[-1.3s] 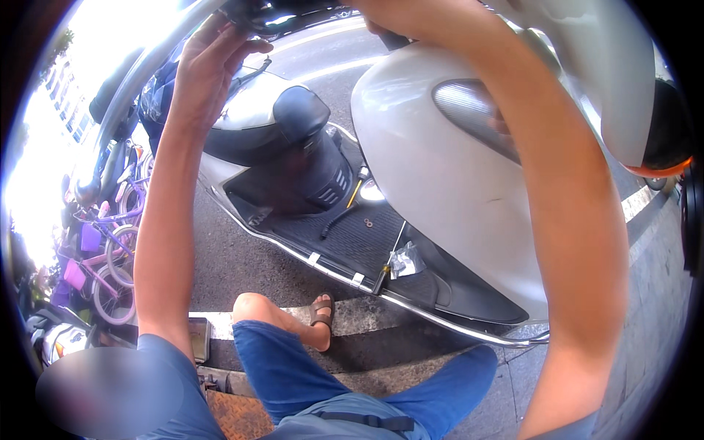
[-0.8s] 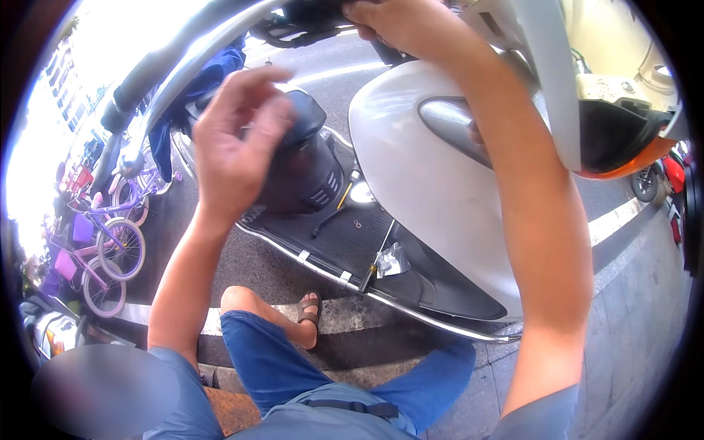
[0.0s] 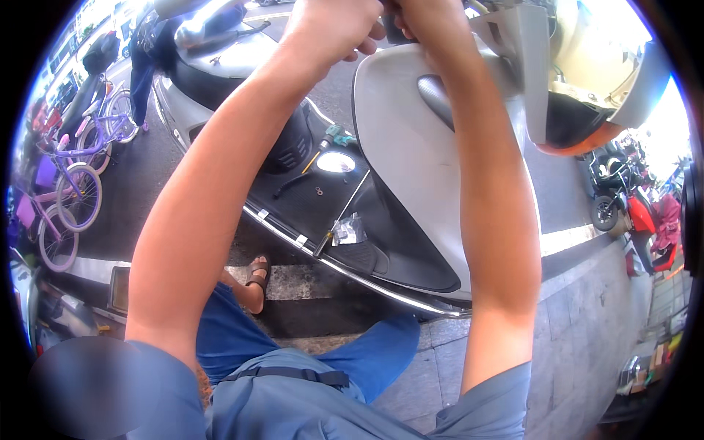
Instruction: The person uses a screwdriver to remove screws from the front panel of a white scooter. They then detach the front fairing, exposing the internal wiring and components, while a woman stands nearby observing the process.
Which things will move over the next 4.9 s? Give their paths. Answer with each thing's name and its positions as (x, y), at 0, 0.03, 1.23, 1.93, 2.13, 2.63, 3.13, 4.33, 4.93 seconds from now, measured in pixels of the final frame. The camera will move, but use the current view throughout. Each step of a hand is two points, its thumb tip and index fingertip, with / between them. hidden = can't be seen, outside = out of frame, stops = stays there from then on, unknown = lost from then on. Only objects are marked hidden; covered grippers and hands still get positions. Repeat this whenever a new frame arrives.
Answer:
left hand: (375, 7)/outside (375, 6)/outside (376, 10)/outside outside (377, 3)/outside outside outside outside outside

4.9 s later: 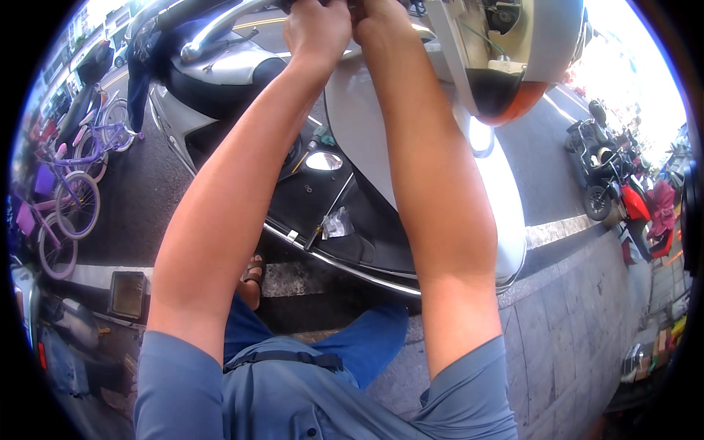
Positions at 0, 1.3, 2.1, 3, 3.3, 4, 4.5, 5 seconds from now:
left hand: outside/(325, 2) outside/(343, 9) (336, 26)/(333, 17) outside (203, 81)/(212, 78) (255, 148)/(261, 145) (301, 158)/(311, 156) (269, 351)/(288, 343)
right hand: outside outside outside outside outside outside (350, 3)/(343, 12) (350, 355)/(331, 345)

